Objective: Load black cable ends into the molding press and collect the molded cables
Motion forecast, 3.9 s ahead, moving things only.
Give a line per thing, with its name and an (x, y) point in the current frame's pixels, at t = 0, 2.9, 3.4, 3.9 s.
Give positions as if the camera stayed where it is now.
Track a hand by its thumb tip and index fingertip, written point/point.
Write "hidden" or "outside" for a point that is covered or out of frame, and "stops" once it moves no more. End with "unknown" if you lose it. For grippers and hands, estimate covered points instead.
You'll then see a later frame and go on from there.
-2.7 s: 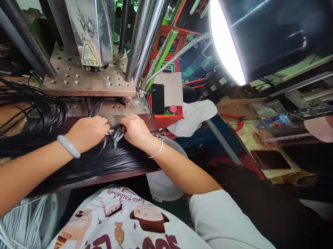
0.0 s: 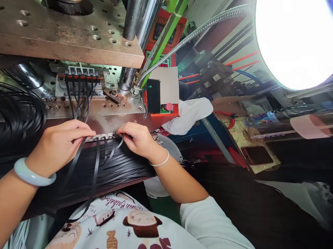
slotted metal fixture bar: (81, 78) (92, 101) (91, 117) (103, 113)
small bunch of black cables: (99, 158) (112, 151) stops
small bunch of black cables: (79, 99) (101, 127) (99, 133) (96, 137)
pale plastic molding runner: (82, 70) (81, 83) (91, 115) (200, 136)
left hand: (86, 134)/(95, 136) (75, 104)/(67, 101) (54, 101)/(58, 110) (28, 98)/(49, 103)
right hand: (124, 133)/(117, 137) (109, 93)/(108, 99) (102, 113)/(102, 118) (184, 142)/(179, 148)

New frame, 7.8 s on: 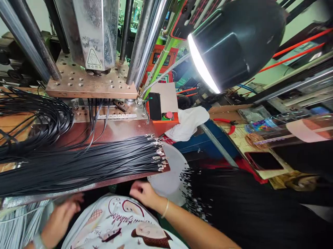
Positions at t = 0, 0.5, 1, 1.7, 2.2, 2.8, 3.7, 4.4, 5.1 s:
slotted metal fixture bar: (117, 116) (117, 116) (117, 116) (117, 116) (114, 124) (112, 131) (117, 136) stops
small bunch of black cables: hidden hidden (120, 139) (133, 126) (113, 126) (89, 126) (114, 140) (118, 149) (120, 148)
left hand: (73, 204)/(81, 199) (114, 141)/(112, 140) (113, 146)/(105, 146) (129, 136)/(118, 138) (123, 130)/(125, 130) (116, 109)/(114, 112) (113, 131)/(114, 135) (112, 135)/(119, 137) (110, 132)/(113, 134)
right hand: (133, 192)/(132, 194) (128, 113)/(125, 114) (161, 124)/(155, 119) (165, 125)/(154, 121) (122, 127)/(115, 125) (123, 134)/(120, 123) (122, 132)/(118, 133) (123, 136)/(117, 140) (130, 133)/(124, 137)

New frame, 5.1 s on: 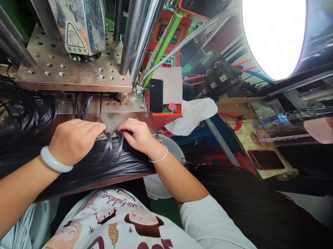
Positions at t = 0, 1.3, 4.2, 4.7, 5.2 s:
slotted metal fixture bar: (108, 136) (95, 139) (105, 136) stops
small bunch of black cables: (85, 106) (85, 106) hidden (97, 125) (30, 90)
small bunch of black cables: (111, 148) (102, 151) (112, 150) stops
pale plastic molding runner: hidden hidden hidden (98, 96) (237, 142)
left hand: (97, 130)/(102, 131) (87, 127)/(95, 130) unknown
right hand: (123, 130)/(116, 134) (105, 134)/(102, 139) unknown

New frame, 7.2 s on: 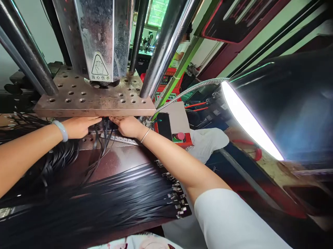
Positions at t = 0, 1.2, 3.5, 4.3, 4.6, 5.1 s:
small bunch of black cables: hidden hidden hidden hidden (125, 171) (139, 167)
left hand: (89, 126)/(100, 119) (48, 223)/(51, 211) unknown
right hand: (117, 126)/(111, 119) (157, 212)/(151, 211) (187, 186)/(181, 182) (148, 196)/(144, 175) (154, 203)/(150, 187) (166, 196)/(159, 185)

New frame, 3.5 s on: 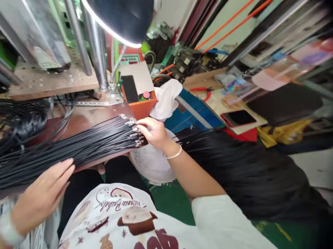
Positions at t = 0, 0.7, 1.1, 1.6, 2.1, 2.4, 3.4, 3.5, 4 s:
slotted metal fixture bar: (95, 104) (95, 104) (95, 104) (95, 104) (92, 119) (90, 129) (96, 132) (96, 133) (105, 127)
small bunch of black cables: hidden hidden (92, 128) (97, 118) (76, 128) (62, 118) (96, 139) (96, 140) (96, 137)
right hand: (138, 125)/(136, 125) (110, 138)/(107, 127) (115, 142)/(111, 132) (118, 132)/(112, 126) unknown

